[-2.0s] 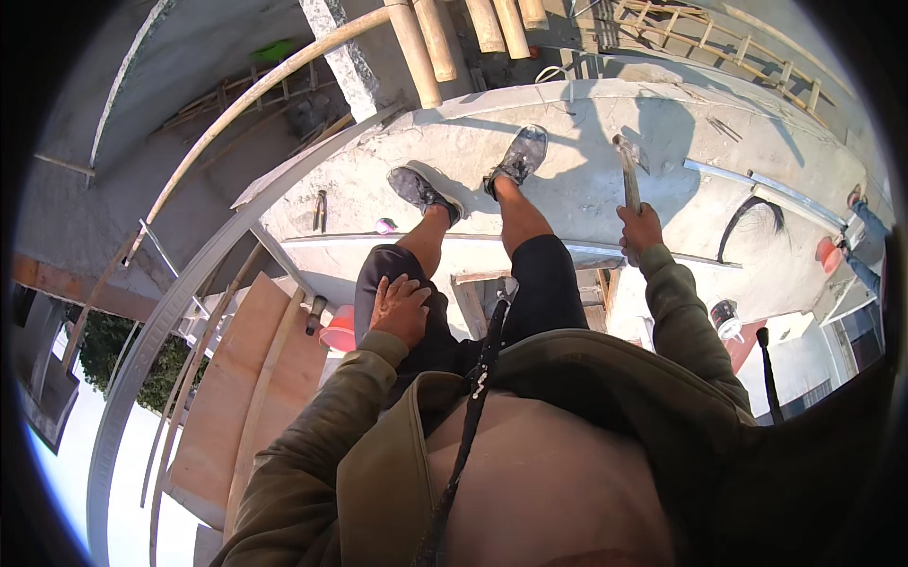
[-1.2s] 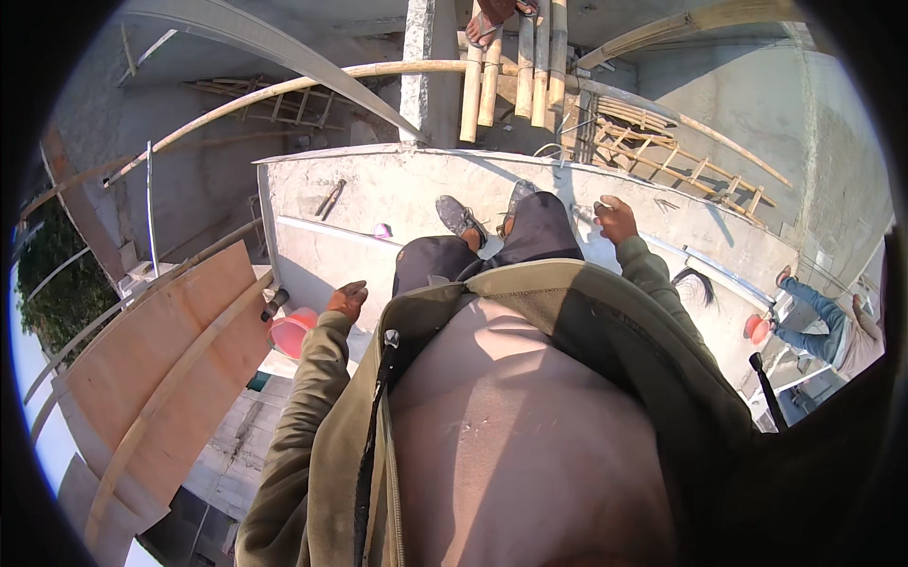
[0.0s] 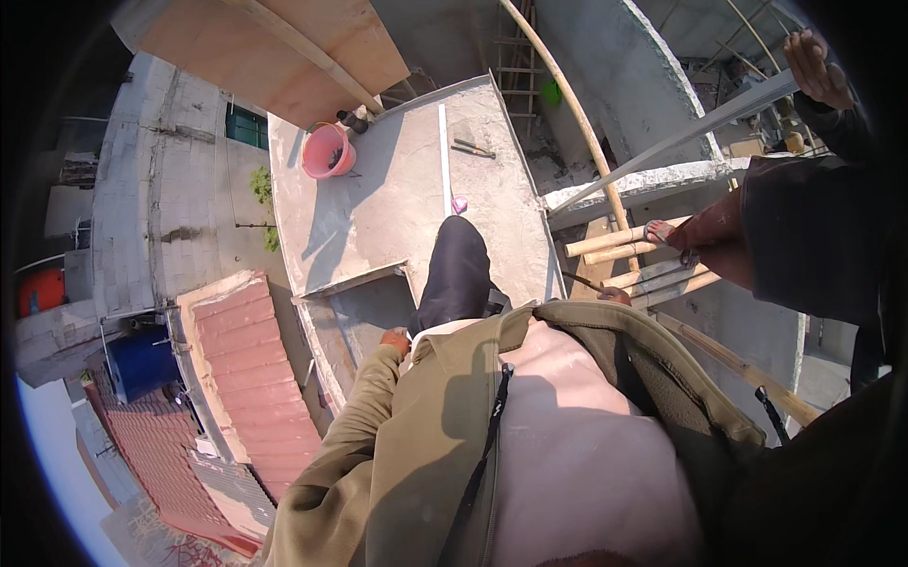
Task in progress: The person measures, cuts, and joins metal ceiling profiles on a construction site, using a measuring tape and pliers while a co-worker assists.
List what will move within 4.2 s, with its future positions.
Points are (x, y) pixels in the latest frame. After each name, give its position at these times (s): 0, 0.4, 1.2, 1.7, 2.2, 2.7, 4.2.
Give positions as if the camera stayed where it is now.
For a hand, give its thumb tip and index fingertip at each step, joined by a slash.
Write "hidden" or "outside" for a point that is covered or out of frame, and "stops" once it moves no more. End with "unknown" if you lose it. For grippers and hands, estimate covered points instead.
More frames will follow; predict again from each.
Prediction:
left hand: (411, 331)/(411, 333) (373, 246)/(378, 249) (350, 148)/(353, 149) (365, 165)/(379, 159) (435, 180)/(443, 175) (515, 266)/(518, 257) (538, 390)/(540, 376)
right hand: (600, 294)/(601, 289) (616, 314)/(615, 316) (395, 266)/(392, 272) (387, 271)/(386, 276) (394, 339)/(395, 340) (414, 390)/(412, 392) (549, 474)/(548, 484)

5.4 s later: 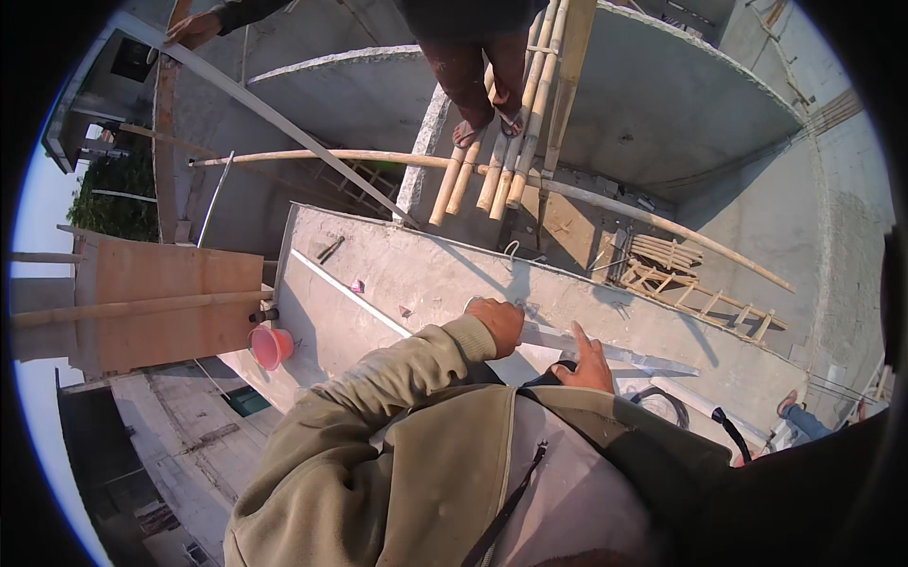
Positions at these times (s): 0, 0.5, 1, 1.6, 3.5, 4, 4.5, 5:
short metal ceiling profile: (582, 347) (444, 202) (381, 50) outside (389, 63) (388, 54) (388, 44) (388, 44)
long metal ceiling profile: (255, 106) (255, 106) (255, 106) (255, 106) (205, 106) (222, 93) (244, 102) (258, 88)
left hand: (516, 343)/(508, 324) (243, 309)/(201, 268) (307, 353)/(312, 354) (245, 271)/(249, 265) (211, 96)/(215, 91) (228, 90)/(230, 83) (236, 89)/(241, 78) (258, 107)/(268, 92)
right hand: (556, 375)/(574, 327) (521, 289)/(517, 252) (304, 37)/outside (342, 49)/(341, 31) (382, 68)/(387, 65) (386, 50)/(400, 46) (428, 122)/(431, 113) (447, 333)/(457, 329)

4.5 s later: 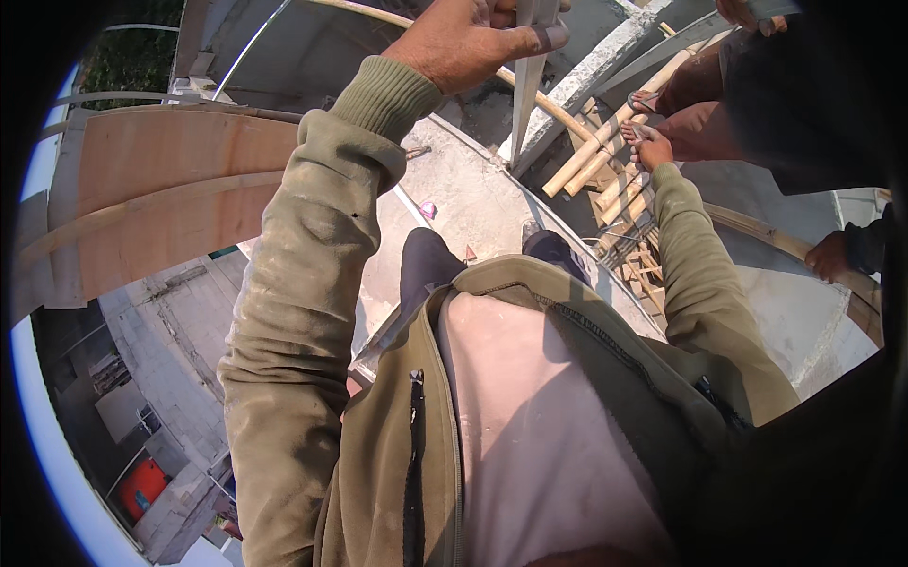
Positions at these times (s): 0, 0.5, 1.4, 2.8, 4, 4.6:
wooden-handled hatchet: (566, 314) (566, 314) (566, 314) (561, 324) (605, 303) (530, 179)
long metal ceiling profile: (533, 43) (542, 4) (537, 34) (462, 79) (420, 69) (456, 143)
left hand: (567, 29)/(570, 1) (544, 67)/(561, 42) (545, 74)/(550, 57) (488, 68)/(473, 56) (538, 99)/(531, 99) (518, 140)/(505, 144)
right hand: (633, 145)/(633, 129) (535, 336)/(543, 333) (390, 366)/(396, 365) (553, 322)/(551, 331) (598, 297)/(592, 296) (514, 202)/(521, 202)

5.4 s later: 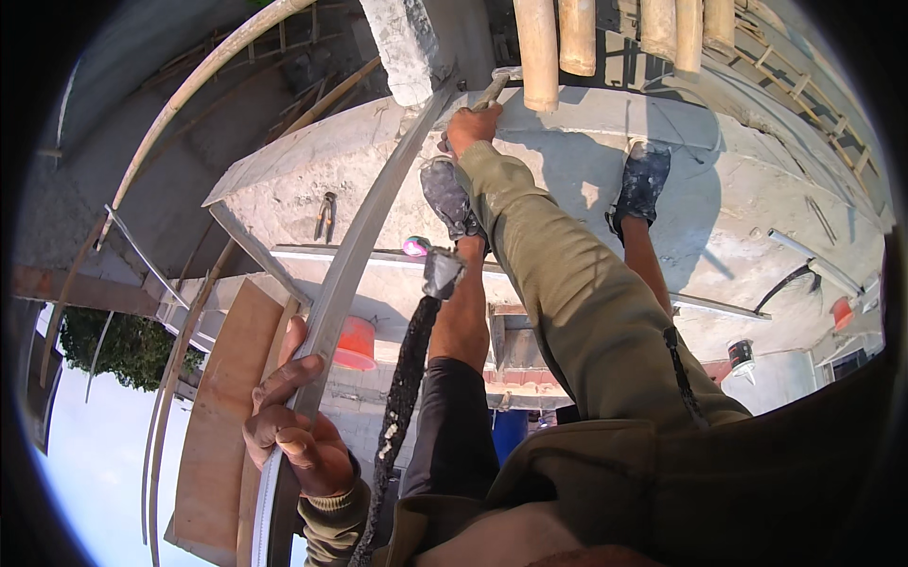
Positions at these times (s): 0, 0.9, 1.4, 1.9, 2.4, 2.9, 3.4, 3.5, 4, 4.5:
wooden-handled hatchet: (490, 94) (549, 88) (503, 112) outside hidden outside outside outside outside (424, 185)
long metal ceiling profile: (319, 340) (337, 303) (328, 344) outside hidden hidden hidden hidden hidden hidden
left hand: (291, 445)/(305, 415) (299, 434)/(315, 401) (307, 443)/(321, 408) (301, 440)/(312, 392) outside/(219, 549) outside (495, 414)/(505, 413) (523, 425)/(533, 423) (619, 459)/(621, 452) (645, 452)/(645, 447)
right hand: (469, 107)/(479, 104) (503, 99)/(520, 92) (488, 114)/(494, 115) (587, 249)/(583, 245) (810, 411)/(825, 379) (818, 487)/(845, 445) (775, 505)/(813, 444) (745, 499)/(775, 433) (500, 508)/(485, 482) (738, 362)/(755, 313)

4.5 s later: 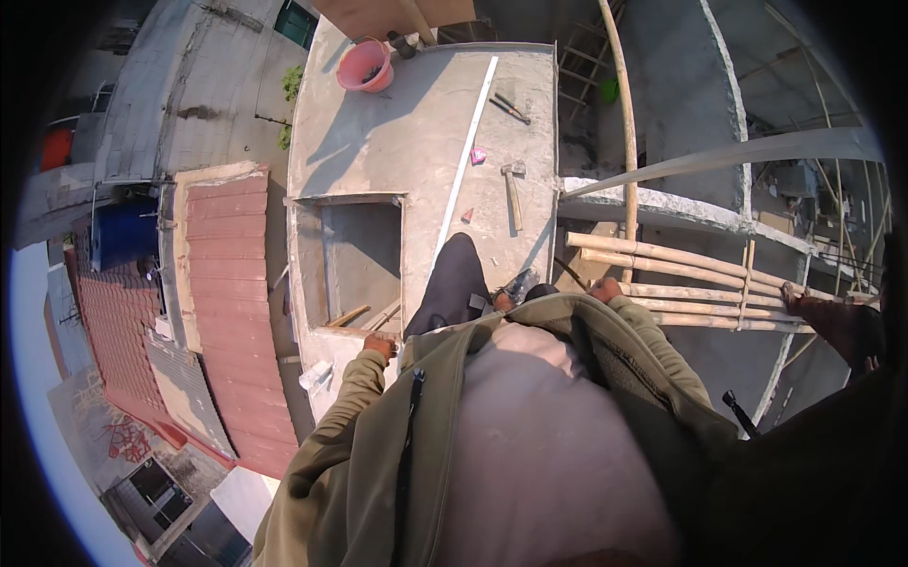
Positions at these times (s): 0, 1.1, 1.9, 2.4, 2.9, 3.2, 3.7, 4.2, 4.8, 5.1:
pliers with orange and black handles: (509, 108) (509, 108) (512, 108) (529, 192) (552, 200) (545, 197) (558, 188) (554, 201) (541, 201) (535, 201)
thin piece of tie wire: hidden hidden hidden hidden (539, 191) (530, 171) (539, 177) hidden hidden hidden
left hand: (394, 339)/(394, 337) (399, 197)/(396, 187) (409, 188)/(405, 179) (467, 180)/(469, 181) (534, 194)/(535, 197) (521, 168)/(522, 174) (530, 182)/(533, 187) (552, 172)/(555, 174) (534, 178)/(537, 182) (522, 178)/(524, 183)
right hand: (581, 292)/(587, 292) (511, 196)/(512, 203) (523, 113)/(523, 117) (531, 182)/(535, 187) (557, 193)/(559, 200) (547, 191)/(550, 192) (551, 189)/(556, 197) (553, 199)/(556, 204) (554, 208)/(555, 210) (549, 201)/(552, 206)

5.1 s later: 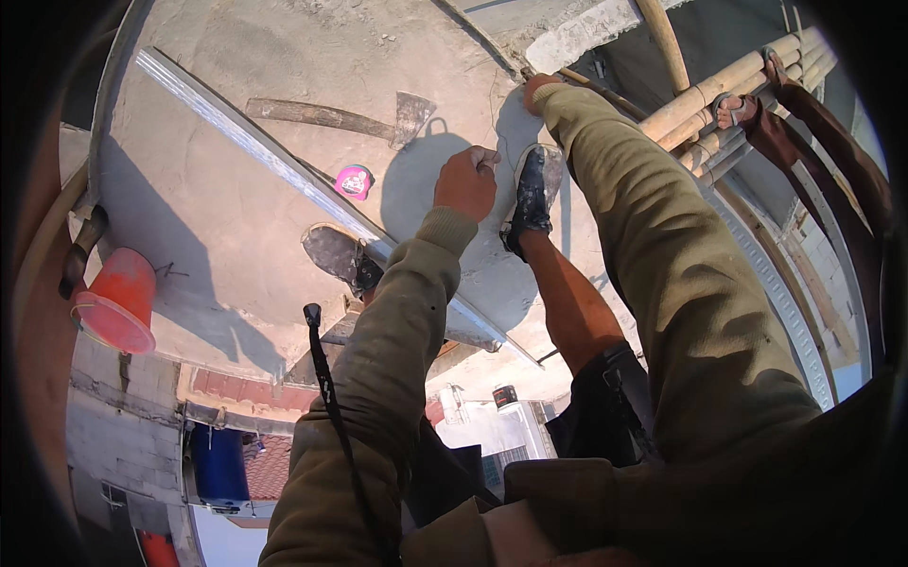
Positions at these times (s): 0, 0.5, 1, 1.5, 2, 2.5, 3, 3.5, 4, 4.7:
pliers with orange and black handles: (531, 154) (517, 178) (481, 142) (487, 227) (450, 410) hidden hidden hidden hidden hidden
thin piece of tie wire: hidden (374, 265) (439, 283) (427, 269) (418, 270) (263, 533) hidden hidden hidden hidden
left hand: (490, 164)/(498, 160) (394, 269)/(400, 264) (440, 296)/(447, 291) (420, 285)/(427, 278) (413, 263)/(432, 261) (227, 541)/(238, 506) unknown
right hand: (533, 105)/(540, 105) (519, 190)/(523, 180) (486, 129)/(471, 126) (478, 203)/(479, 219) (448, 358)/(448, 379) outside unknown

